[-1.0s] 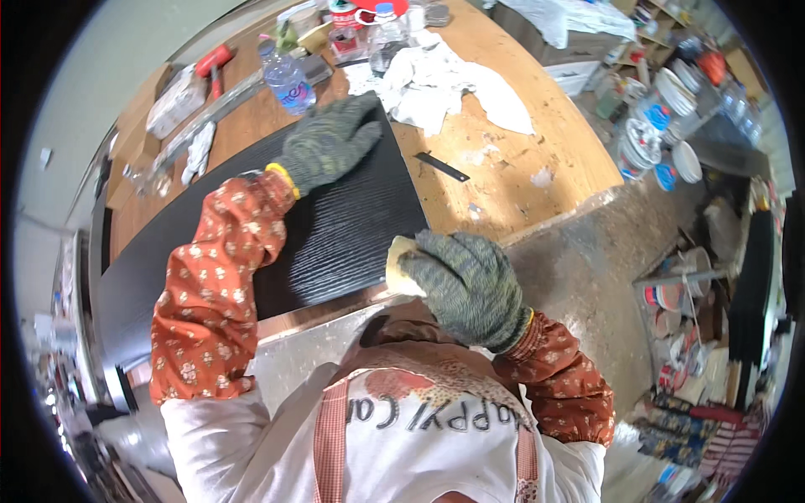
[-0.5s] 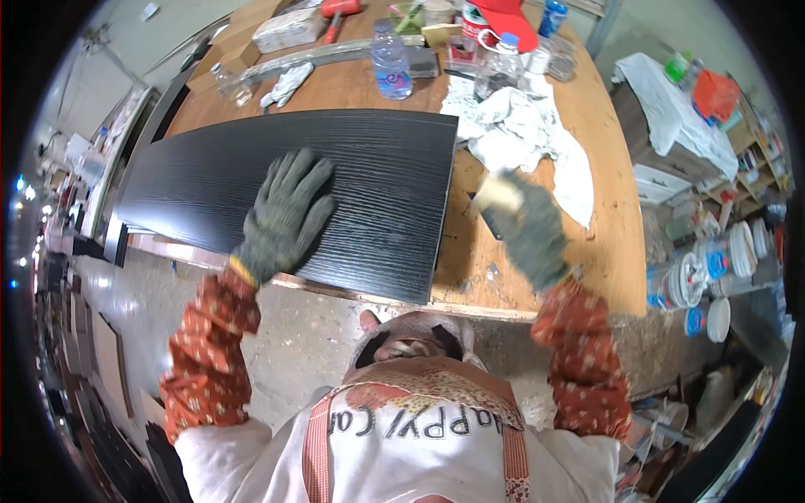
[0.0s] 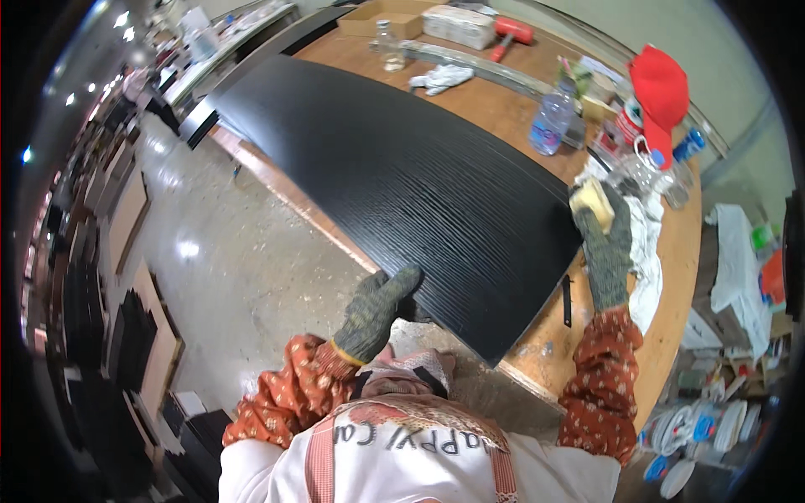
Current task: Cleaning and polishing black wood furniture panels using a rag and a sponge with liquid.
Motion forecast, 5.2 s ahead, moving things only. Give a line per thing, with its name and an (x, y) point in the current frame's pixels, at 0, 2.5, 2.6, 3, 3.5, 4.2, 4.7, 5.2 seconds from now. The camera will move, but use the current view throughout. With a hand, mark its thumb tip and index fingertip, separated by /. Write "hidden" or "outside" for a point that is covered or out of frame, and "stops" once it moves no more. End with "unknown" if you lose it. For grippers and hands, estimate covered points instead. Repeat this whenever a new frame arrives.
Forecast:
long black wood panel: (402, 189) (229, 233) (225, 226) (241, 188) (316, 136) (308, 115) (318, 123) (334, 127)
yellow sponge: (591, 204) (262, 144) (259, 128) (325, 75) (565, 192) (237, 142) (251, 158) (271, 162)
left hand: (412, 273)/(415, 289) (157, 397)/(159, 390) (150, 387)/(152, 381) (133, 248)/(133, 243) (207, 125)/(213, 128) (226, 115)/(234, 119) (221, 114)/(225, 118) (232, 146)/(239, 125)
right hand: (584, 208)/(599, 187) (257, 165)/(267, 132) (253, 146)/(264, 117) (315, 76)/(339, 69) (547, 185)/(565, 184) (236, 148)/(240, 130) (246, 163)/(256, 155) (265, 167)/(275, 158)

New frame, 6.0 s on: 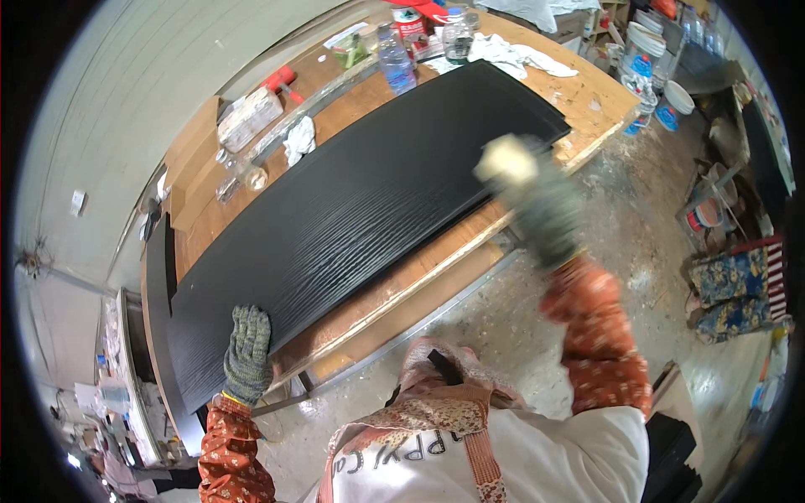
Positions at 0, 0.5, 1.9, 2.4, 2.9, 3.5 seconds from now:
long black wood panel: (352, 207) (375, 199) (388, 168) stops
yellow sponge: (504, 162) (542, 164) hidden hidden hidden hidden
small white rag: (299, 140) (299, 140) (299, 140) (315, 115) (323, 61) (345, 119)
left hand: (266, 351)/(266, 318) (249, 348)/(256, 317) (414, 186)/(414, 154) (274, 138)/(272, 138) (246, 199)/(244, 195) (259, 175)/(248, 166)
right hand: (491, 180)/(500, 156) (550, 162)/(567, 137) (430, 44)/(423, 41) (375, 94)/(362, 81) (333, 64)/(333, 56) (357, 130)/(358, 117)

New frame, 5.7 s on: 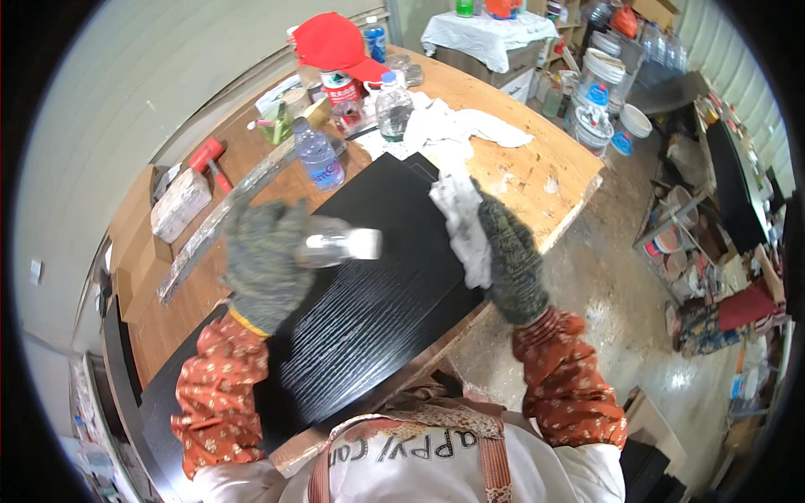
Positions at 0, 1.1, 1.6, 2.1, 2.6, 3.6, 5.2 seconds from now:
long black wood panel: (346, 302) (346, 302) (251, 384) (209, 404) (195, 418) (211, 428) (219, 418)
small white rag: (462, 224) (391, 261) (346, 181) (151, 414) (179, 349) (145, 436) (188, 498)
small clear bottle with white cap: (330, 245) (245, 217) (263, 203) stops
left hand: (318, 247)/(300, 206) (247, 236)/(229, 223) (196, 492)/outside (194, 480)/(184, 498) (197, 478)/(193, 470) (209, 467)/(205, 455) (212, 489)/(196, 476)
right hand: (466, 230)/(459, 203) (438, 281)/(410, 255) (363, 204)/(346, 180) (179, 424)/(161, 398) (199, 366)/(180, 342) (167, 433)/(151, 428) (220, 495)/(205, 492)

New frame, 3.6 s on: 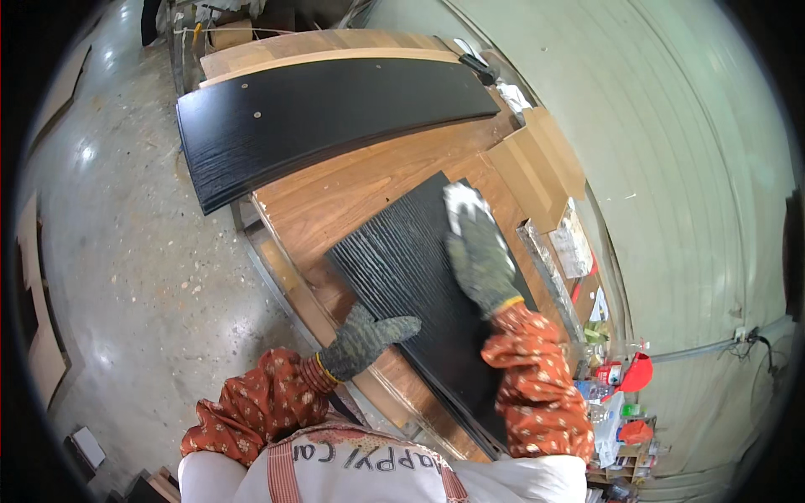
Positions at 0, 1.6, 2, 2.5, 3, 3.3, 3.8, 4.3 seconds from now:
long black wood panel: (447, 321) (476, 356) (499, 372) (546, 428) (571, 456) (574, 463) (547, 434) (510, 398)
small white rag: (464, 205) (381, 292) (524, 453) (508, 430) (537, 451) (553, 470) (577, 490) (558, 431)
left hand: (410, 322)/(410, 302) (323, 269)/(349, 245) (387, 264)/(385, 248) (503, 307)/(519, 285) (533, 354)/(549, 339) (527, 379)/(547, 366) (505, 430)/(525, 405) (465, 418)/(491, 412)
right hand: (448, 241)/(456, 206) (342, 314)/(344, 282) (503, 470)/(524, 454) (487, 441)/(504, 426) (518, 459)/(530, 442) (547, 474)/(561, 463) (567, 497)/(574, 492) (553, 454)/(557, 439)

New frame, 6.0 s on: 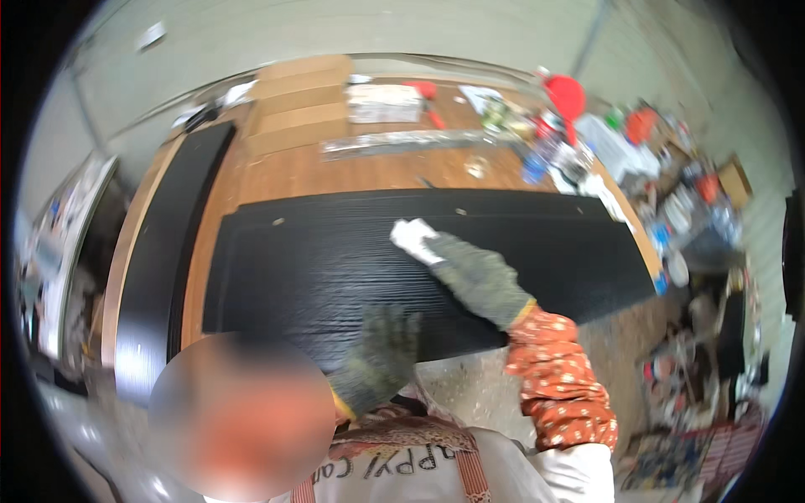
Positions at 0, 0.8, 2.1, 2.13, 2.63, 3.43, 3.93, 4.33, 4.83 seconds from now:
long black wood panel: (415, 283) (550, 205) (439, 250) (437, 250) (436, 259) (430, 298) (427, 363) (321, 391) (290, 407)
small white rag: (414, 239) (484, 343) (644, 283) (643, 284) (488, 284) (586, 301) (538, 401) outside (322, 286)
left hand: (372, 339)/(385, 317) (346, 175)/(356, 137) (458, 353)/(471, 350) (467, 346)/(487, 340) (502, 344)/(506, 349) (370, 348)/(378, 341) (387, 485)/(384, 456) outside outside
right hand: (442, 279)/(434, 249) (499, 341)/(487, 317) (631, 289)/(641, 281) (631, 294)/(640, 284) (528, 323)/(522, 290) (588, 324)/(593, 302) (545, 440)/(543, 411) outside (340, 321)/(331, 308)

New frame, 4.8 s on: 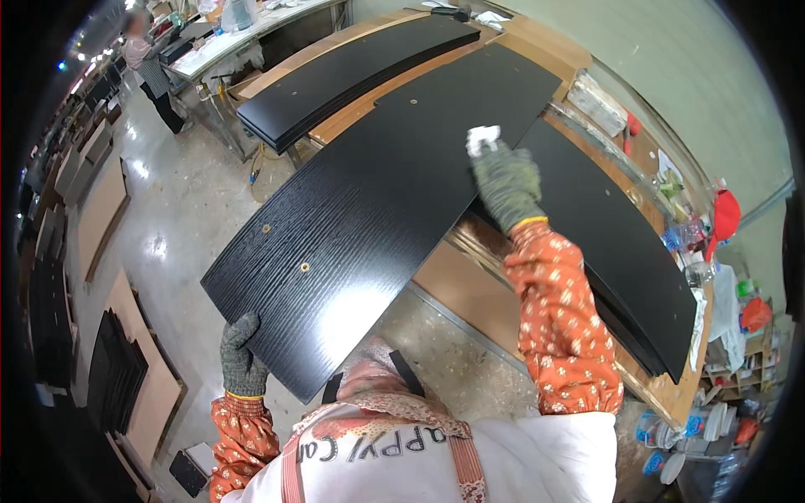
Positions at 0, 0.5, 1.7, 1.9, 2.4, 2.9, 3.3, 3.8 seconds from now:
long black wood panel: (396, 182) (399, 133) (408, 109) (403, 128) (337, 99) (304, 149) (330, 76) (398, 61)
small white rag: (483, 140) (469, 118) (565, 129) (573, 130) (563, 100) (552, 71) (542, 48) (480, 73)
left hand: (248, 321)/(253, 296) (220, 288)/(225, 264) (197, 325)/(195, 333) (199, 299)/(197, 291) (191, 239)/(191, 231) (204, 257)/(210, 251) (205, 215)/(212, 210) (260, 164)/(264, 165)
right hand: (474, 171)/(475, 159) (456, 147)/(459, 133) (567, 79)/(570, 76) (562, 105)/(563, 102) (443, 79)/(436, 70) (386, 75)/(385, 68) (528, 55)/(536, 53) (474, 83)/(482, 73)

